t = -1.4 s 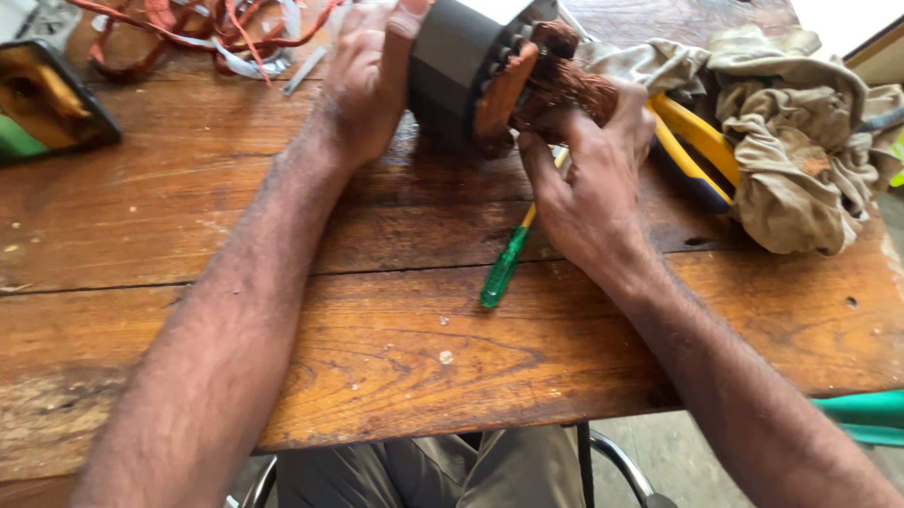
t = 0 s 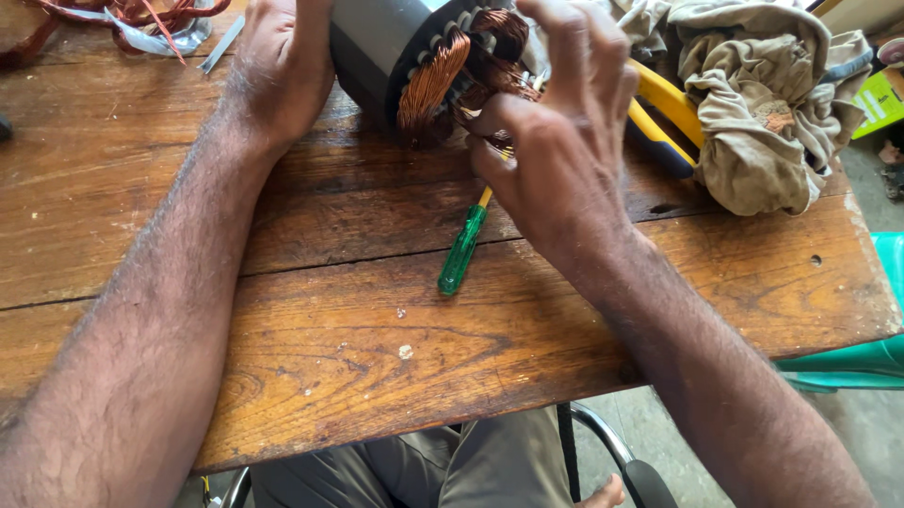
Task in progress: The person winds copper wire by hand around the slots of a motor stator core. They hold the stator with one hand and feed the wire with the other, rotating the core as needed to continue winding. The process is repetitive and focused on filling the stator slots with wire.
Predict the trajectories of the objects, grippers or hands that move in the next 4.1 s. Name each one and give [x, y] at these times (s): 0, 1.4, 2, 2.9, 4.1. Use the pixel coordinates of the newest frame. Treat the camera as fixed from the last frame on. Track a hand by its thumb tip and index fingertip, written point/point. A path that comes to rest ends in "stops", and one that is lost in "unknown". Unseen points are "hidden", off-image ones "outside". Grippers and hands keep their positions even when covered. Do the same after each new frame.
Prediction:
motor stator core with copper windings: [410, 59] [410, 53] [408, 52] [415, 52] [408, 35]
loose copper wire coil: [501, 96] [498, 107] [499, 113] [505, 84] [502, 77]
left hand: outside/[331, 17] outside/[316, 50] outside/[323, 36] outside/[328, 30] outside
right hand: [481, 142]/[504, 134] [468, 100]/[486, 91] [582, 37]/[518, 64] [476, 121]/[495, 109] [460, 120]/[494, 105]

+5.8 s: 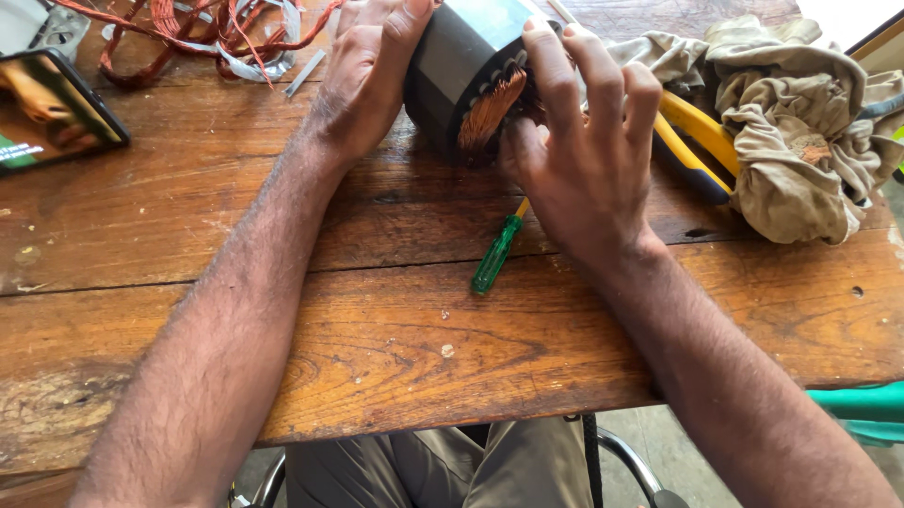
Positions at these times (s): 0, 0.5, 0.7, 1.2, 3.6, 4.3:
motor stator core with copper windings: [473, 73] [464, 73] [464, 73] [468, 69] [497, 96] [491, 94]
loose copper wire coil: hidden hidden hidden hidden [588, 110] [567, 103]
left hand: [410, 12]/[446, 53] [409, 16]/[434, 57] [409, 22]/[433, 51] [409, 11]/[437, 69] [440, 32]/[446, 40] [427, 31]/[433, 65]
right hand: [543, 116]/[547, 61] [533, 129]/[539, 97] [527, 122]/[532, 74] [530, 110]/[542, 43] [564, 135]/[573, 118] [535, 141]/[561, 128]

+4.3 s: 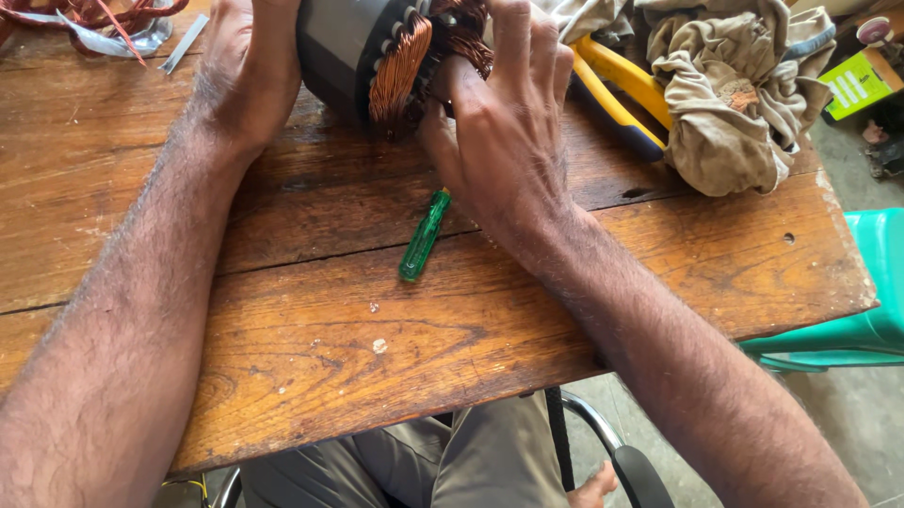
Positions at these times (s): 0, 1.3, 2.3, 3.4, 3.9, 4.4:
motor stator core with copper windings: [379, 54] [362, 43] [355, 45] [373, 48] [360, 58] [361, 46]
loose copper wire coil: [470, 59] [417, 82] [424, 91] [462, 62] [450, 81] [438, 75]
left hand: outside/[305, 22] outside/[311, 40] outside/[313, 30] outside/[302, 25] unknown
right hand: [440, 106]/[468, 90] [428, 66]/[450, 39] [452, 51]/outside [447, 113]/[461, 86] [412, 136]/[440, 132] [423, 137]/[443, 115]

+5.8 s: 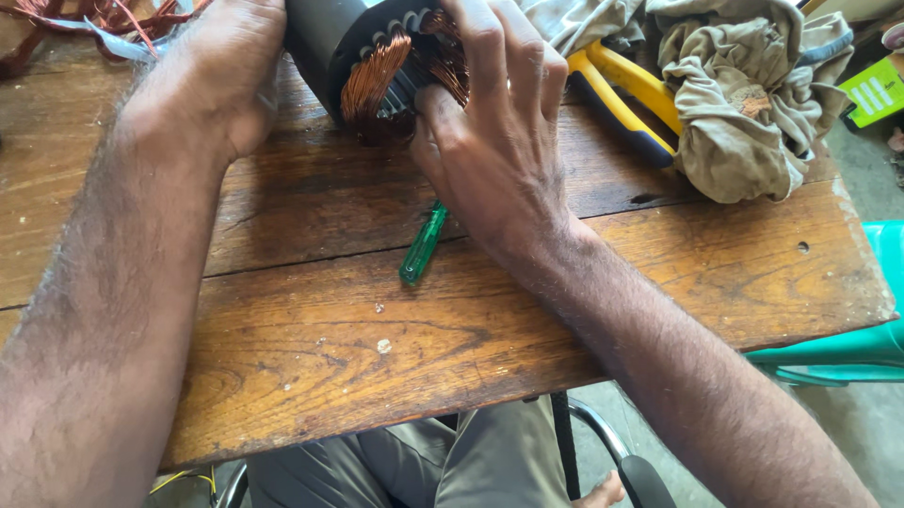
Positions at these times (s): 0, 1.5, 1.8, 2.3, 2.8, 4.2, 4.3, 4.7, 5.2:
motor stator core with copper windings: [374, 56] [359, 43] [352, 45] [341, 42] [339, 38] [351, 45] [353, 47] [345, 42] [363, 28]
loose copper wire coil: [449, 76] [444, 72] [432, 71] [407, 79] [420, 71] [444, 62] [446, 64] [434, 61] [439, 85]
right hand: [433, 120]/[454, 125] [446, 146]/[457, 116] [456, 120]/[457, 97] [436, 103]/[441, 89] [418, 136]/[446, 104] [439, 116]/[461, 92] [430, 113]/[459, 96] [438, 122]/[459, 106] [620, 5]/outside

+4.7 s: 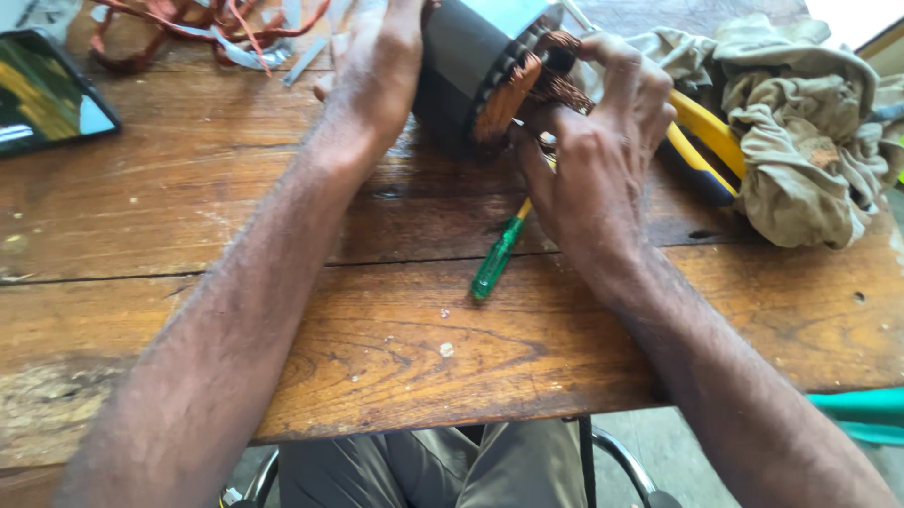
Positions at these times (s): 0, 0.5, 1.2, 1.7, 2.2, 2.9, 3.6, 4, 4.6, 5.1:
motor stator core with copper windings: [483, 73] [495, 63] [522, 53] [522, 53] [522, 53] [522, 53] [565, 51] [543, 58] [537, 60] [530, 59]
loose copper wire coil: [559, 96] [576, 119] [576, 119] [576, 119] [576, 119] [579, 112] [581, 106] [580, 103] [572, 108] [580, 101]
beige rag with an orange stain: [802, 164] [802, 164] outside [613, 146] [685, 109] [752, 129] stops
left hand: [431, 12]/outside [429, 5]/outside [605, 107]/[620, 49] [602, 162]/[635, 143] [727, 195]/[716, 115] [585, 104]/[563, 48] outside/[489, 5] outside/[468, 13] outside/[473, 8] outside/[456, 20]
right hand: [532, 147]/[555, 134] [723, 59]/outside outside [598, 228]/[648, 132] [739, 107]/[761, 63] [736, 73]/[798, 12] [557, 146]/[584, 149] [541, 133]/[566, 136] [534, 140]/[563, 138] [532, 137]/[555, 130]

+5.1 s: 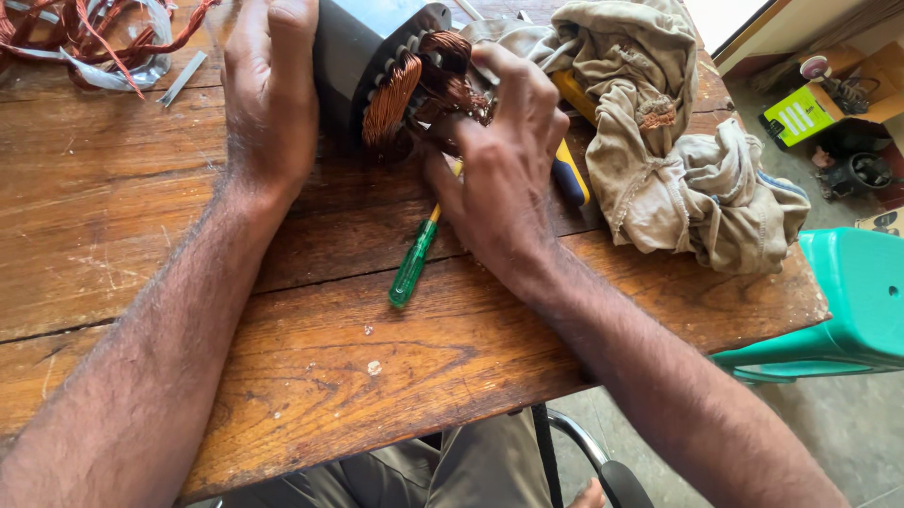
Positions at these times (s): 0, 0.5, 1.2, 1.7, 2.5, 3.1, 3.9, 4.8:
motor stator core with copper windings: [381, 71] [380, 73] [372, 79] [357, 78] [358, 72] [355, 64] [348, 80] [369, 86]
loose copper wire coil: [460, 104] [455, 107] [439, 110] [425, 126] [435, 126] [432, 128] [381, 157] [435, 138]
left hand: [280, 2]/[316, 29] [278, 12]/[317, 34] [266, 5]/[308, 33] [263, 5]/[305, 25] outside/[313, 12] outside/[299, 12] [272, 38]/outside outside
right hand: [422, 144]/[445, 134] [436, 141]/[453, 147] [432, 164]/[440, 136] [406, 153]/[417, 122] [416, 175]/[406, 152] [411, 144]/[434, 131] [417, 185]/[419, 164] [430, 133]/[476, 62]

